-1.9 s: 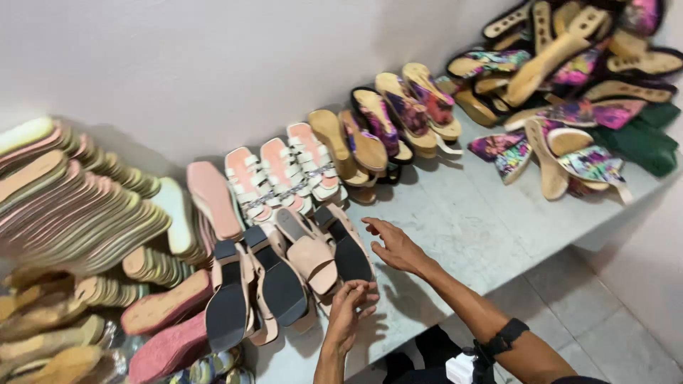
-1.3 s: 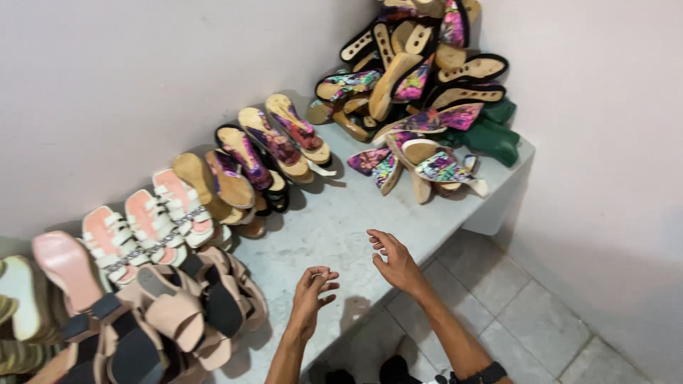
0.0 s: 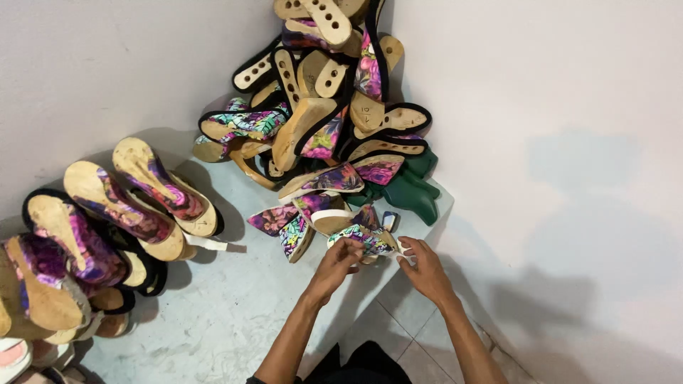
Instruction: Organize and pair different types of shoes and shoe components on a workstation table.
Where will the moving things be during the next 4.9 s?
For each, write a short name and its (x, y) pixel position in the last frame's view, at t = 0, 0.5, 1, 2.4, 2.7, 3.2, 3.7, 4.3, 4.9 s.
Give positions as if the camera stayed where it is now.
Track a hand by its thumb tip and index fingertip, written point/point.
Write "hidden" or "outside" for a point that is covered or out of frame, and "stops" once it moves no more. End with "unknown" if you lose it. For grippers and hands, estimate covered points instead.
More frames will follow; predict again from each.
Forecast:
small multicolored heel block: (390, 221) (392, 221) (387, 220) outside outside outside outside outside outside
teal patterned wedge sole: (363, 239) (348, 240) (344, 247) hidden hidden hidden hidden hidden hidden
left hand: (358, 254)/(361, 250) (394, 221)/(391, 216) (390, 207)/(384, 211) outside outside outside outside outside outside
right hand: (400, 259)/(400, 239) (404, 221)/(397, 203) (403, 210)/(390, 201) outside outside outside outside outside outside

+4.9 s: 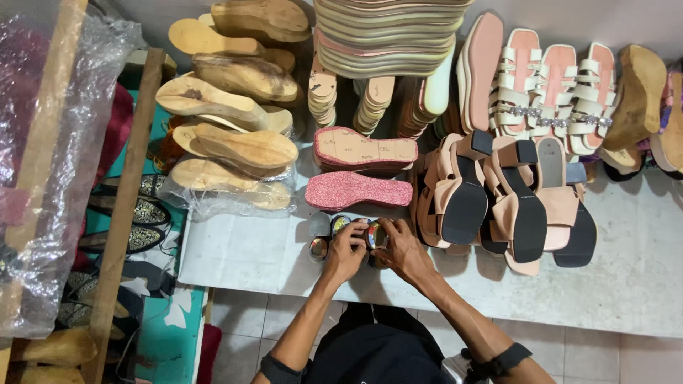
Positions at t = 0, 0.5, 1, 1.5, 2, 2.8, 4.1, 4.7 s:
small multicolored heel block: (376, 237) (365, 235) (371, 238) (379, 257) stops
left hand: (362, 245)/(365, 226) (358, 253)/(355, 228) (384, 269)/(382, 248) (511, 344)/(509, 327) outside outside outside outside
right hand: (374, 254)/(381, 219) (363, 257)/(379, 212) (397, 282)/(414, 239) (537, 382)/(551, 342) outside outside outside outside

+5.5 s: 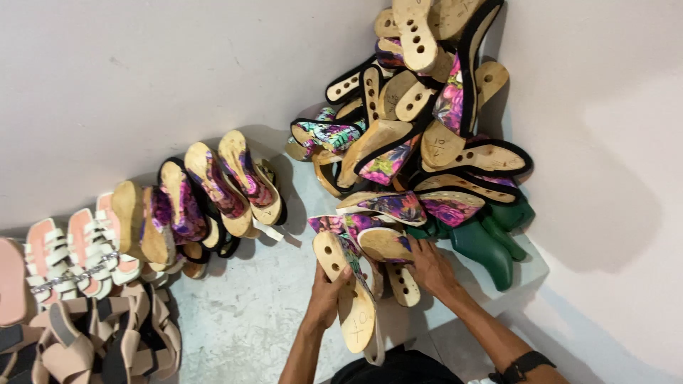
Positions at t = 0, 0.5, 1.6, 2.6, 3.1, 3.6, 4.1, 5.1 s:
teal patterned wedge sole: (347, 290) (353, 281) (374, 327) outside outside outside (194, 373) (189, 358)
purple floral wedge sole with white trim: (387, 245) (405, 233) (354, 264) (257, 340) outside (164, 369) (165, 324) (163, 311)
left hand: (348, 268)/(332, 248) (331, 248)/(334, 234) (350, 278)/(335, 246) outside/(223, 360) outside outside (127, 374)/(131, 346) (131, 354)/(127, 331)
right hand: (407, 268)/(412, 236) (402, 256)/(420, 220) (369, 294)/(375, 250) outside/(249, 356) outside outside/(165, 370) (148, 356)/(168, 337) (148, 343)/(165, 320)

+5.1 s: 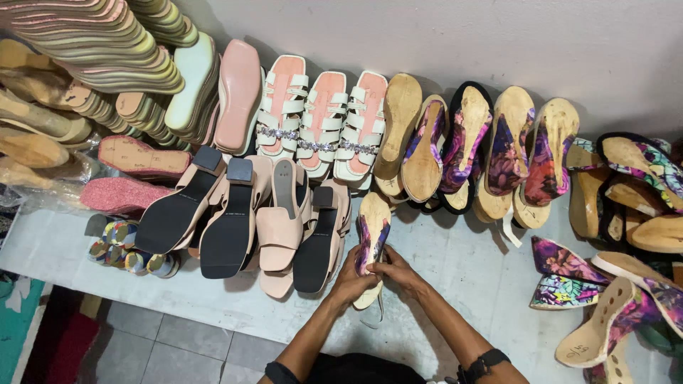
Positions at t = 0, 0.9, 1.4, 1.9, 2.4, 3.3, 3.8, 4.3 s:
teal patterned wedge sole: (367, 290) (382, 304) (380, 213) (380, 168) (384, 157) (385, 156) (384, 157) (376, 159)
purple floral wedge sole with white trim: (371, 234) (380, 226) (394, 132) (395, 89) stops
left hand: (378, 281)/(363, 245) (384, 308)/(363, 254) (390, 197)/(373, 158) (386, 136)/(380, 106) (390, 119)/(386, 98) (389, 114)/(385, 104) (399, 122)/(388, 98) (396, 121)/(383, 100)
right hand: (370, 267)/(373, 246) (387, 282)/(387, 246) (402, 182)/(401, 158) (407, 122)/(399, 115) (407, 115)/(402, 107) (405, 115)/(414, 105) (406, 119)/(414, 106) (406, 117)/(422, 104)

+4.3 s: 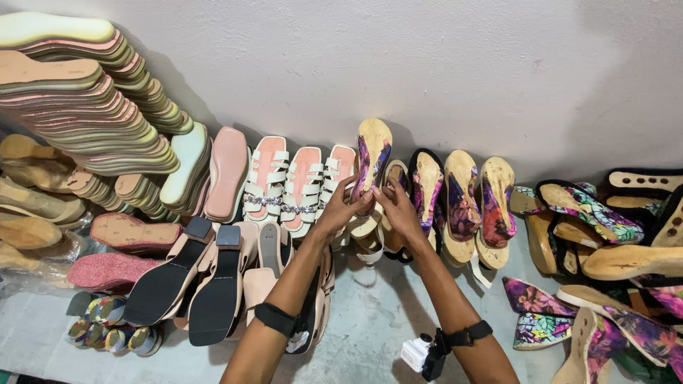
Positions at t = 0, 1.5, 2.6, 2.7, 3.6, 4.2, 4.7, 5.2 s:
purple floral wedge sole with white trim: (370, 163) (359, 173) stops
pink floral wedge sole with holes: (592, 346) (592, 346) (592, 346) (585, 362) (571, 374) outside (550, 381) (551, 381)
dark purple floral wedge sole: (634, 323) (634, 323) (634, 323) (634, 323) (634, 323) (634, 323) (631, 338) (656, 354)
left hand: (369, 195)/(357, 177) outside/(377, 363) outside outside outside/(605, 380) outside outside/(621, 383) outside/(601, 378)
right hand: (377, 191)/(390, 178) outside outside outside outside outside outside outside

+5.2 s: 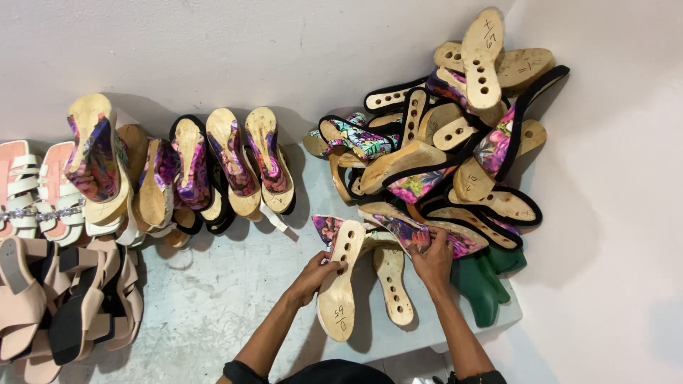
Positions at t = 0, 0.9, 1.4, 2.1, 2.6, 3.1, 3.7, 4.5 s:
pink floral wedge sole with holes: (340, 279) (340, 307) (333, 328) (337, 325) (306, 316) (239, 290) (232, 291) (214, 303)
dark purple floral wedge sole: (400, 227) (353, 256) (339, 262) (330, 262) (298, 251) (224, 224) (192, 234) (205, 286)
left hand: (344, 264)/(338, 260) (332, 274)/(332, 262) (331, 291)/(329, 265) (322, 299)/(321, 260) (270, 318)/(264, 281) (168, 322)/(174, 288) (108, 267)/(89, 246) (156, 333)/(162, 266)
right hand: (409, 245)/(429, 230) (342, 303)/(365, 286) (317, 339)/(345, 309) (332, 326)/(334, 287) (293, 306)/(289, 279) (192, 271)/(194, 253) (151, 291)/(169, 250) (156, 330)/(131, 264)

